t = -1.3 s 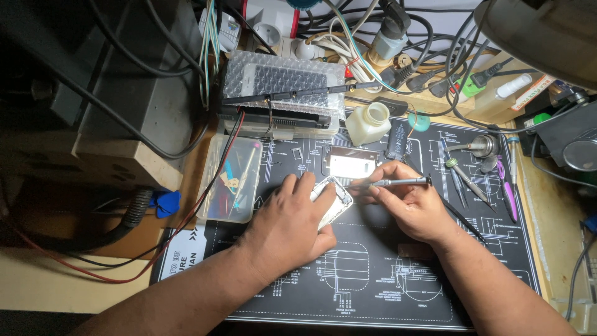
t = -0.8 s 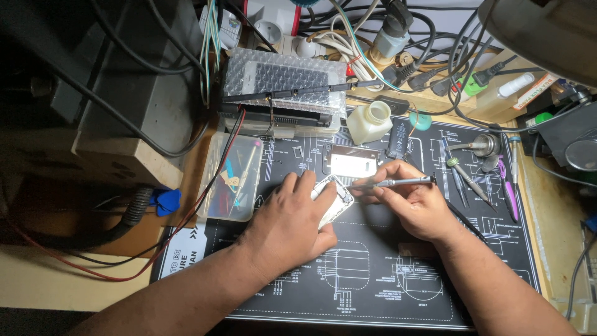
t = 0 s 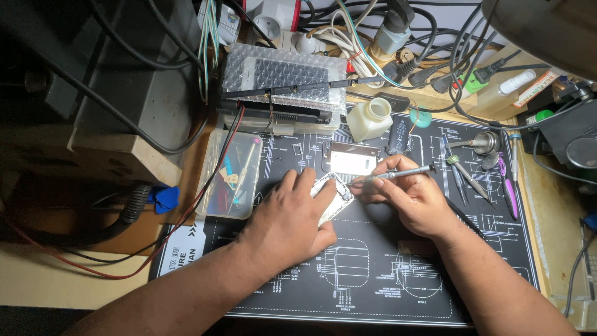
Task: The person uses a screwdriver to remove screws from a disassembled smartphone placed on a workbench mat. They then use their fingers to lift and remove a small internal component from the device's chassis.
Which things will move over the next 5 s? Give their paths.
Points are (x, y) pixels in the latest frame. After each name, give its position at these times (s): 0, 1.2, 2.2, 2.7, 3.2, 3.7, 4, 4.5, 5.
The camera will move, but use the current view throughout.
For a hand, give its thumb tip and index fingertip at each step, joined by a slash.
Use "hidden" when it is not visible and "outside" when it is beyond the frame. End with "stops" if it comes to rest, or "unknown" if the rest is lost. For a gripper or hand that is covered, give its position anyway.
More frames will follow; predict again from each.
silver precision screwdriver with black cap: (394, 175) (394, 174) (391, 179) (389, 180) (380, 179) (378, 176) stops
right hand: (378, 179)/(373, 173) (381, 177)/(375, 172) (369, 181)/(368, 178) (373, 186)/(372, 180) (365, 186)/(365, 176) (364, 183)/(370, 174) (366, 183)/(370, 174) (364, 190)/(370, 179) (365, 185)/(370, 175)

